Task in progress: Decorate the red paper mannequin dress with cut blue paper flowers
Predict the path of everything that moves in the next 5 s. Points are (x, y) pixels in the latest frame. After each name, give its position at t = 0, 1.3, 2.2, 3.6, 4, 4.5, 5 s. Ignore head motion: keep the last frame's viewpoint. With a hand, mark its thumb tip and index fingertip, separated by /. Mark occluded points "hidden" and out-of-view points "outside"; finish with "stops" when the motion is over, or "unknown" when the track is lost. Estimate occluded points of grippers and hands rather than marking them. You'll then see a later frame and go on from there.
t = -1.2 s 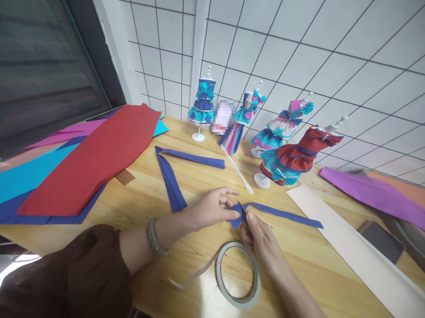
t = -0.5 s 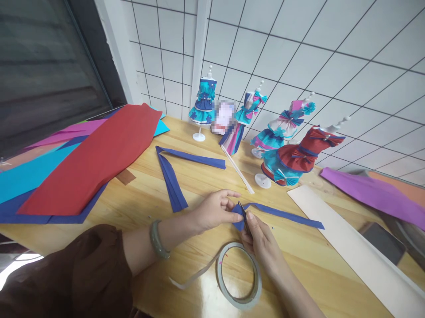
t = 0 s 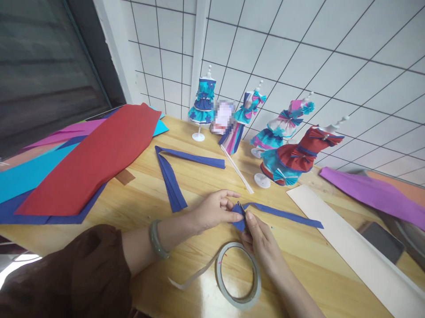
small blue paper piece: (238, 216) (239, 216) (239, 217) (236, 213) (235, 211) (235, 209) (234, 206)
left hand: (244, 219)/(241, 198) (245, 218)/(241, 199) (245, 219)/(242, 201) (240, 216)/(242, 199) (239, 214)/(240, 196) (239, 212)/(240, 193) (239, 209)/(238, 190)

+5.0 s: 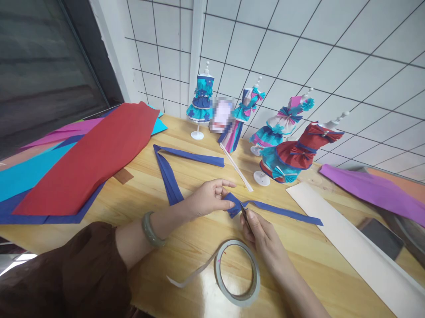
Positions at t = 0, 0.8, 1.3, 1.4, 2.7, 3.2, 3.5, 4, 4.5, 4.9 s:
left hand: (237, 207)/(237, 188) (239, 214)/(240, 192) (239, 216)/(241, 195) (239, 216)/(241, 194) (238, 210)/(239, 190) (237, 207)/(239, 189) stops

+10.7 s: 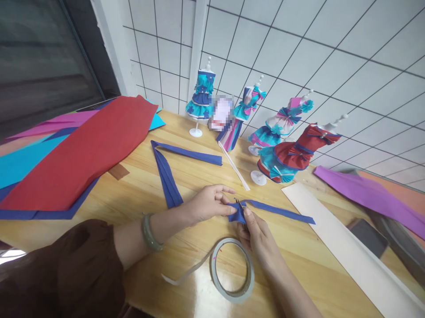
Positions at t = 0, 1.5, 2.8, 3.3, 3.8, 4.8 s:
small blue paper piece: (236, 213) (234, 214) (233, 214) (231, 215) (228, 225) (237, 212)
black thread snips: (242, 215) (242, 215) (241, 215) (242, 214) (245, 218) (258, 211)
left hand: (239, 211)/(237, 194) (237, 211)/(238, 194) (235, 211)/(238, 191) (235, 213)/(237, 190) (232, 226)/(239, 199) (242, 221)/(243, 214)
right hand: (244, 208)/(244, 227) (244, 210)/(244, 229) (243, 210)/(245, 231) (245, 208)/(243, 228) (232, 220)/(239, 233) (241, 210)/(247, 220)

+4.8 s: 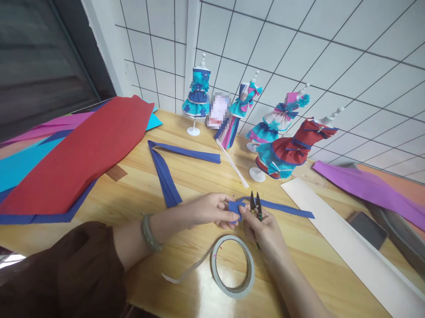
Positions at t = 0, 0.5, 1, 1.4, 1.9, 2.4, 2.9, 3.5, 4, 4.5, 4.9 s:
small blue paper piece: (236, 209) (235, 208) (233, 204) (230, 196) (232, 199) stops
black thread snips: (256, 208) (258, 207) (255, 206) (243, 212) stops
left hand: (241, 218)/(242, 210) (241, 215)/(235, 220) (238, 207)/(234, 214) (236, 196)/(236, 203) (237, 203)/(237, 210) (238, 203)/(237, 210) (237, 204)/(238, 210) (239, 203)/(239, 208) stops
right hand: (240, 207)/(246, 217) (243, 206)/(245, 215) (245, 204)/(241, 211) (246, 204)/(236, 216) (244, 204)/(236, 221) (242, 203)/(235, 220) (243, 204)/(235, 220) (243, 204)/(235, 219) (244, 204)/(241, 224) stops

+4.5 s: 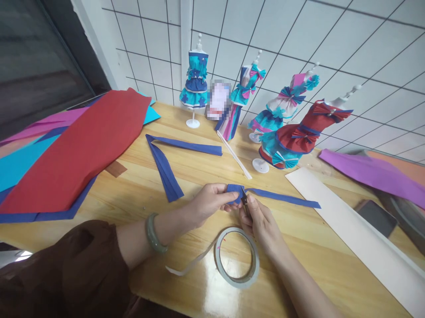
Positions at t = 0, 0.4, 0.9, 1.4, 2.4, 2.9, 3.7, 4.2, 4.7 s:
left hand: (241, 194)/(243, 200) (242, 195)/(244, 199) (242, 195)/(244, 200) (240, 196)/(242, 202) (240, 197)/(238, 202) (239, 194)/(235, 200) stops
right hand: (249, 195)/(245, 216) (249, 195)/(244, 215) (249, 196)/(241, 211) (249, 197)/(242, 213) (247, 201)/(242, 218) stops

